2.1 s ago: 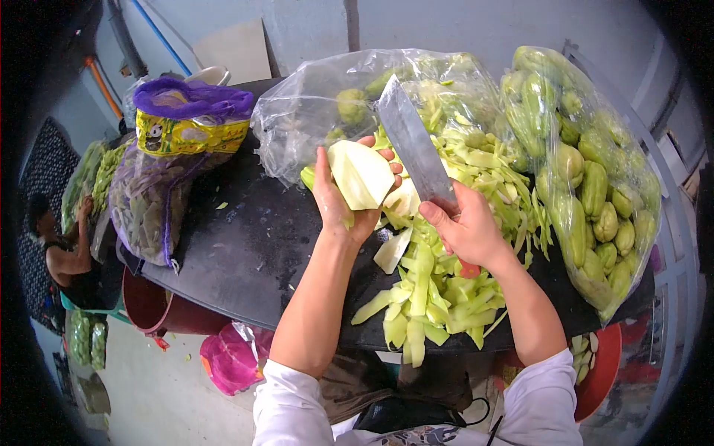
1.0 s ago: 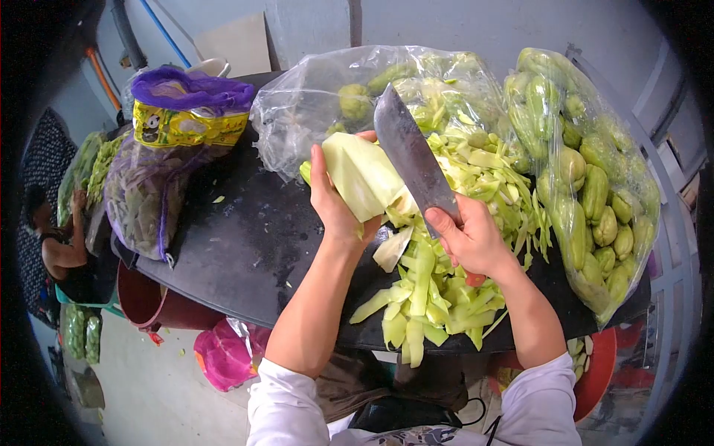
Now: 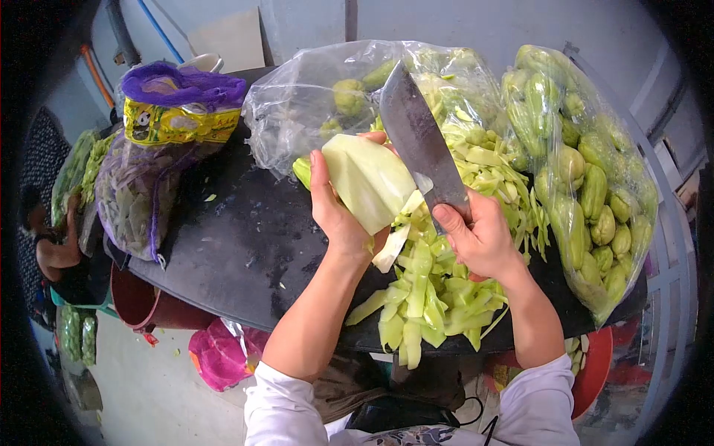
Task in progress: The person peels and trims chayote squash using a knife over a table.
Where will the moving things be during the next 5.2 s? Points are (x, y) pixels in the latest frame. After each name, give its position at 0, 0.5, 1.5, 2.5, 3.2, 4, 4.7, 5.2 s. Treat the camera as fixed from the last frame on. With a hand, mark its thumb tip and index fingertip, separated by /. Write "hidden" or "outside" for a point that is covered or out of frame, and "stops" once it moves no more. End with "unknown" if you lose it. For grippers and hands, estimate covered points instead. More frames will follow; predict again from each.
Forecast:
large knife with red handle: (427, 151) (422, 151) (422, 144) (414, 157) (413, 148) (403, 153) (443, 136) (450, 144)
peeled chayote piece: (368, 182) (376, 188) (387, 193) (376, 189) (386, 197) (387, 197) (350, 172) (353, 175)
left hand: (304, 152)/(377, 137) (319, 157)/(383, 140) (333, 164)/(398, 151) (326, 157)/(381, 145) (344, 161)/(398, 151) (353, 155)/(394, 175) (296, 145)/(351, 134) (307, 145)/(364, 135)
right hand: (436, 210)/(436, 210) (431, 214)/(431, 216) (425, 215)/(425, 212) (415, 226)/(420, 224) (415, 217)/(419, 212) (414, 216)/(420, 211) (440, 203)/(441, 197) (434, 202)/(444, 180)

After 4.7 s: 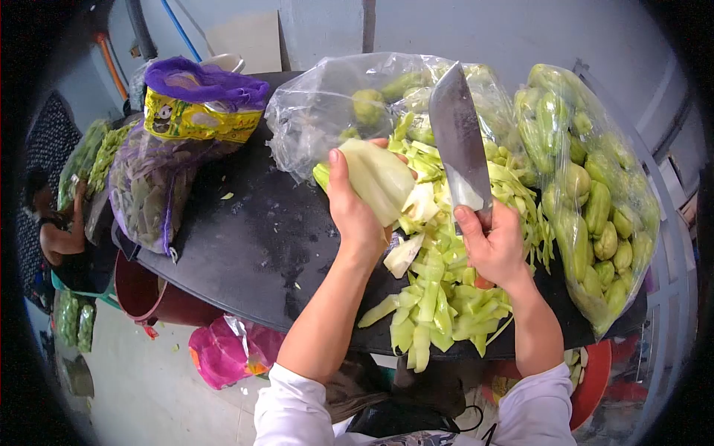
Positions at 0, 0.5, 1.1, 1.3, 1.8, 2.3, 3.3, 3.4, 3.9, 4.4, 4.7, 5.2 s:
large knife with red handle: (462, 151) (467, 159) (461, 161) (459, 168) (433, 178) (396, 199) (407, 205) (406, 206) (395, 212) (394, 216) (403, 211) (396, 217)
peeled chayote piece: (376, 180) (378, 182) (391, 185) (392, 184) (385, 185) (401, 174) (378, 155) (379, 155) (384, 161) stops
left hand: (327, 150)/(377, 144) (336, 151)/(390, 146) (351, 150)/(405, 152) (351, 151)/(404, 153) (344, 161)/(391, 148) (314, 175)/(366, 138) (271, 176)/(342, 122) (273, 176)/(343, 123) (279, 176)/(349, 124) (282, 178)/(350, 123) unknown
right hand: (457, 212)/(457, 207) (450, 212)/(460, 191) (476, 198)/(460, 212) (476, 199)/(467, 225) (439, 227)/(454, 223) (421, 241)/(436, 241) (439, 242)/(459, 244) (438, 243)/(458, 243) (429, 251)/(451, 252) (429, 255)/(450, 252) (433, 249)/(455, 248) (429, 255)/(449, 252)

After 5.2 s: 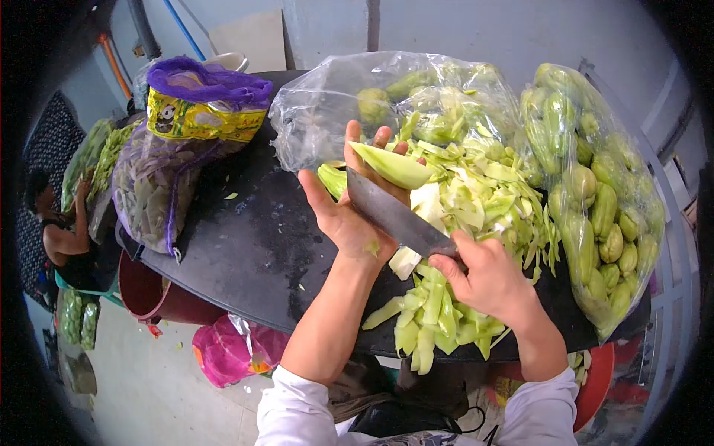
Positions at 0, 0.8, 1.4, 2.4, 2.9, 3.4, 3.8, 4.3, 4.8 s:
large knife with red handle: (402, 220) (403, 225) (401, 223) (409, 214) (402, 227) (401, 226) (402, 230) (410, 211) (416, 150)
peeled chayote piece: (394, 166) (402, 168) (397, 167) (407, 170) (403, 169) (400, 169) (396, 167) (412, 172) (407, 171)
left hand: (293, 178)/(360, 124) (297, 177)/(372, 123) (297, 174)/(369, 124) (301, 174)/(373, 128) (300, 172)/(371, 126) (297, 171)/(369, 127) (291, 173)/(366, 122) (303, 170)/(371, 128) (333, 177)/(411, 145)
right hand: (434, 258)/(454, 255) (433, 265)/(450, 263) (428, 263)/(442, 263) (432, 261)/(450, 262) (431, 265)/(451, 268) (431, 265)/(446, 267) (431, 265)/(448, 266) (431, 265)/(443, 263) (399, 246)/(419, 199)

